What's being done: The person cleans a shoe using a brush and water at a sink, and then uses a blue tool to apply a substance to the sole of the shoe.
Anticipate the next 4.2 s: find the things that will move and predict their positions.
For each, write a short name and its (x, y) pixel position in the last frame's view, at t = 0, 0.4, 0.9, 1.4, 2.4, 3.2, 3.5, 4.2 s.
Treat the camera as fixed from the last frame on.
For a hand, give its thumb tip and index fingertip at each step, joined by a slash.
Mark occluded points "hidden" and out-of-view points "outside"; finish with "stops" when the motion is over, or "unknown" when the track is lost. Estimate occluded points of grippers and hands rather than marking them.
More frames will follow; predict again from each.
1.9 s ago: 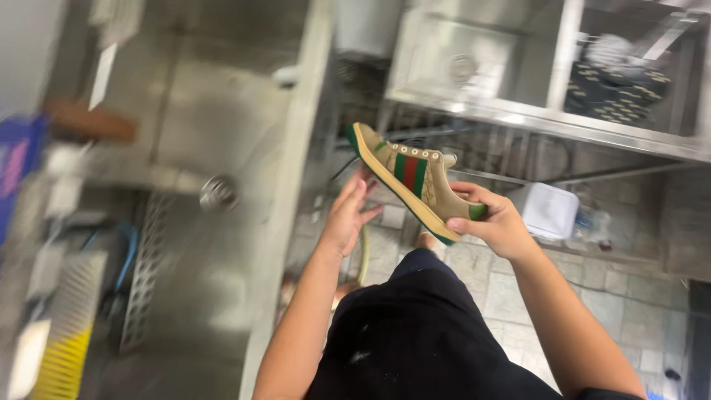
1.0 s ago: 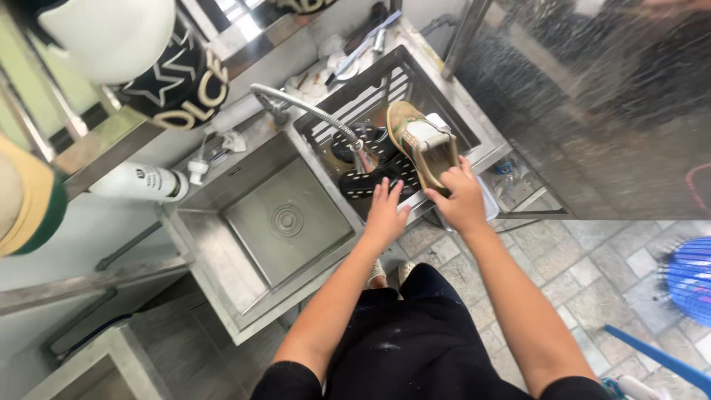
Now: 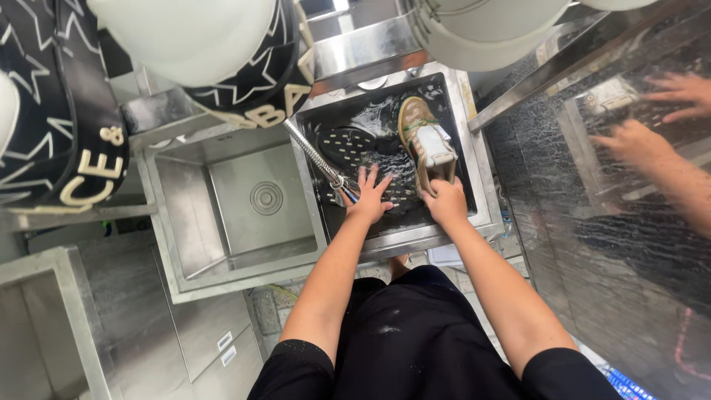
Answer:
beige sneaker with green and red stripes: (429, 147) (449, 154) (405, 199) outside outside outside outside outside
left hand: (392, 208)/(390, 176) (396, 202)/(393, 189) (362, 276)/(365, 260) outside outside outside outside outside
right hand: (423, 194)/(433, 194) (447, 195)/(446, 192) (412, 275)/(424, 278) outside outside outside outside outside

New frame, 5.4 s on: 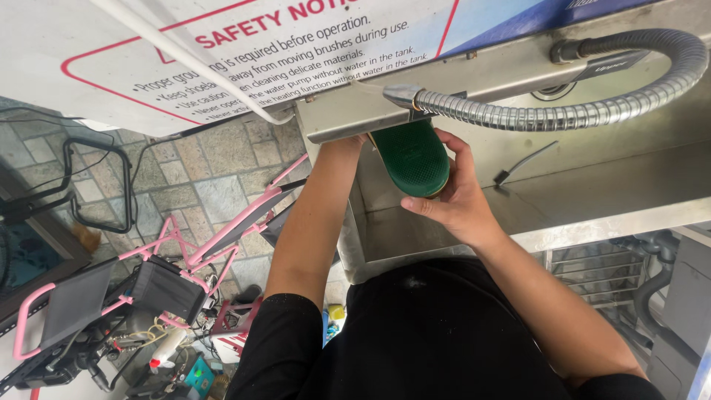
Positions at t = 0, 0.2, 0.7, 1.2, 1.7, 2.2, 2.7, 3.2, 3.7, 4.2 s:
beige sneaker with green and red stripes: (411, 156) (412, 158) (419, 145) (462, 202) (513, 257) (510, 251) (490, 230) (494, 226) (477, 196) (418, 155)
left hand: (336, 74)/(355, 67) (340, 82)/(359, 75) (352, 69)/(367, 64) (354, 181)/(389, 152) (389, 285)/(370, 183) (386, 281)/(367, 176) (456, 241)/(375, 153) (449, 240)/(377, 156) (391, 208)/(386, 172) (436, 198)/(385, 173)
right hand: (404, 202)/(431, 133) (407, 215)/(436, 145) (417, 192)/(441, 126) (516, 276)/(532, 198) (568, 318)/(631, 229) (568, 313)/(635, 221) (524, 292)/(577, 215) (524, 288)/(581, 210) (564, 227)/(562, 145) (431, 65)/(402, 71)

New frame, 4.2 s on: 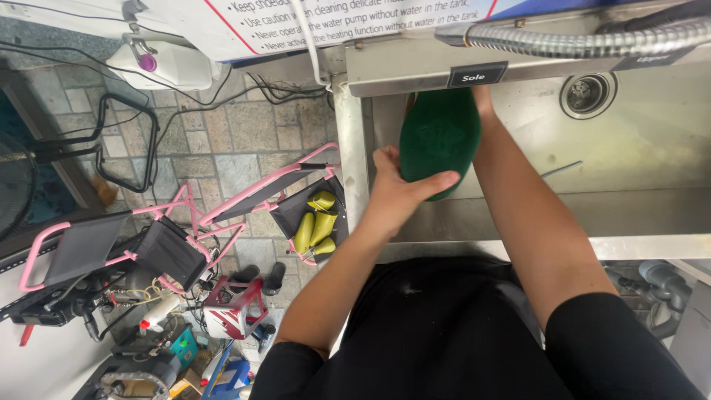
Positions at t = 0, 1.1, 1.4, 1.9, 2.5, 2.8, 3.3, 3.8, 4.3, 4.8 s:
beige sneaker with green and red stripes: (441, 136) (441, 167) (442, 165) (519, 225) outside outside outside outside outside outside
bundled beige shoelace: hidden hidden hidden (467, 160) (467, 160) (467, 160) (467, 160) (502, 166) outside outside
left hand: (454, 169)/(407, 145) (443, 245)/(403, 168) (403, 243)/(384, 171) (460, 277)/(466, 205) outside outside (530, 166)/(520, 141) (527, 183)/(516, 185) outside outside
right hand: (467, 53)/(438, 56) (475, 80)/(448, 83) (516, 121)/(496, 105) (622, 186)/(577, 163) (701, 376)/outside outside outside outside outside outside

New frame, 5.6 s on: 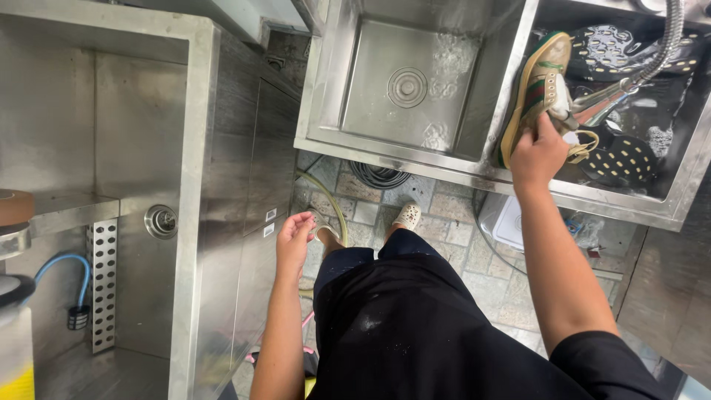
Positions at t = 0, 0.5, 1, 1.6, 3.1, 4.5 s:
beige sneaker with green and red stripes: (538, 98) (271, 110) (90, 212) (99, 198) (148, 186) (136, 174)
left hand: (310, 222)/(310, 216) (216, 203)/(218, 184) (59, 221)/(73, 197) (62, 217)/(75, 201) (120, 203)/(130, 190) (100, 178)/(113, 175)
right hand: (529, 129)/(534, 111) (297, 164)/(300, 150) (131, 220)/(121, 222) (112, 210)/(109, 213) (120, 195)/(125, 201) (85, 162)/(97, 174)

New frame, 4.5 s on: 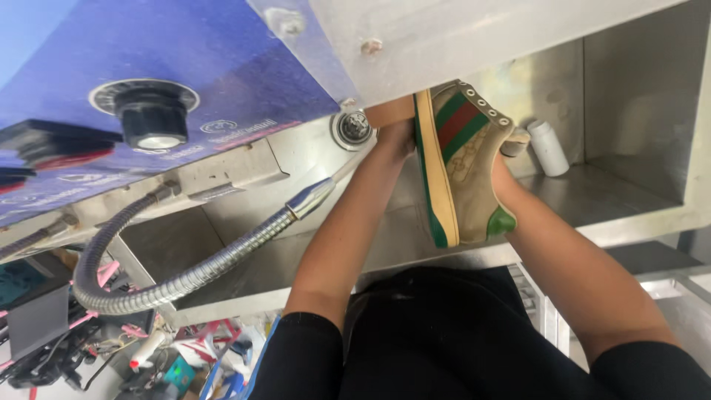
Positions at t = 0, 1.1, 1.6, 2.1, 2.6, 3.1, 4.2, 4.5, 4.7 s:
beige sneaker with green and red stripes: (464, 161) (447, 144) (445, 142) (445, 123) (435, 131) (433, 121) (437, 153) (445, 173) (445, 168)
left hand: (414, 72)/(410, 62) (395, 85)/(405, 77) (396, 65)/(414, 59) (391, 73)/(405, 56) (380, 84)/(398, 55) (411, 116)/(414, 82) (438, 165)/(420, 114) (432, 147)/(428, 119) (434, 143)/(429, 124)
right hand: (470, 109)/(447, 115) (420, 122)/(401, 110) (492, 162)/(467, 161) (465, 153)/(463, 144) (456, 151)/(454, 138) (456, 113)/(453, 109) (441, 81)/(426, 87) (433, 100)/(429, 89) (432, 93)/(425, 84)

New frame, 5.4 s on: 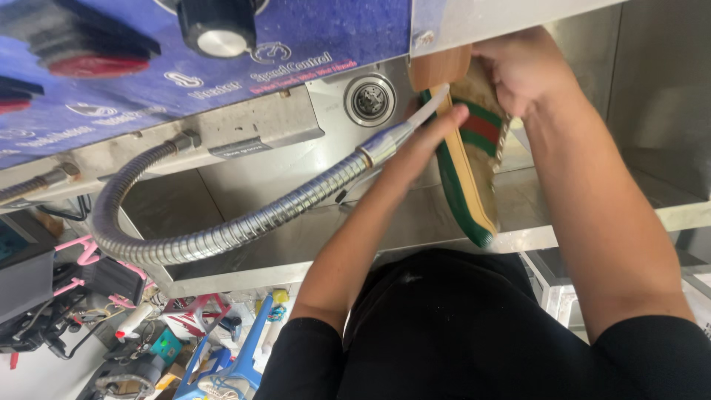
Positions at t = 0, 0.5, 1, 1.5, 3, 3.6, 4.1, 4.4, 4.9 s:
beige sneaker with green and red stripes: (472, 144) (473, 150) (475, 139) (475, 116) (449, 98) (445, 122) (473, 157) (482, 195) (431, 178)
left hand: (463, 111)/(448, 86) (464, 123)/(455, 107) (456, 105)/(446, 93) (404, 96)/(428, 68) (404, 68)/(426, 62) (371, 89)/(411, 95) (394, 137)/(387, 110) (401, 208)/(388, 137) (376, 211)/(357, 165)
right hand: (465, 39)/(460, 24) (470, 47)/(463, 33) (488, 185)/(540, 123) (461, 192)/(502, 129) (431, 112)/(450, 72) (464, 155)/(474, 102) (543, 224)/(538, 179) (555, 241)/(597, 182) (526, 206)/(526, 120)

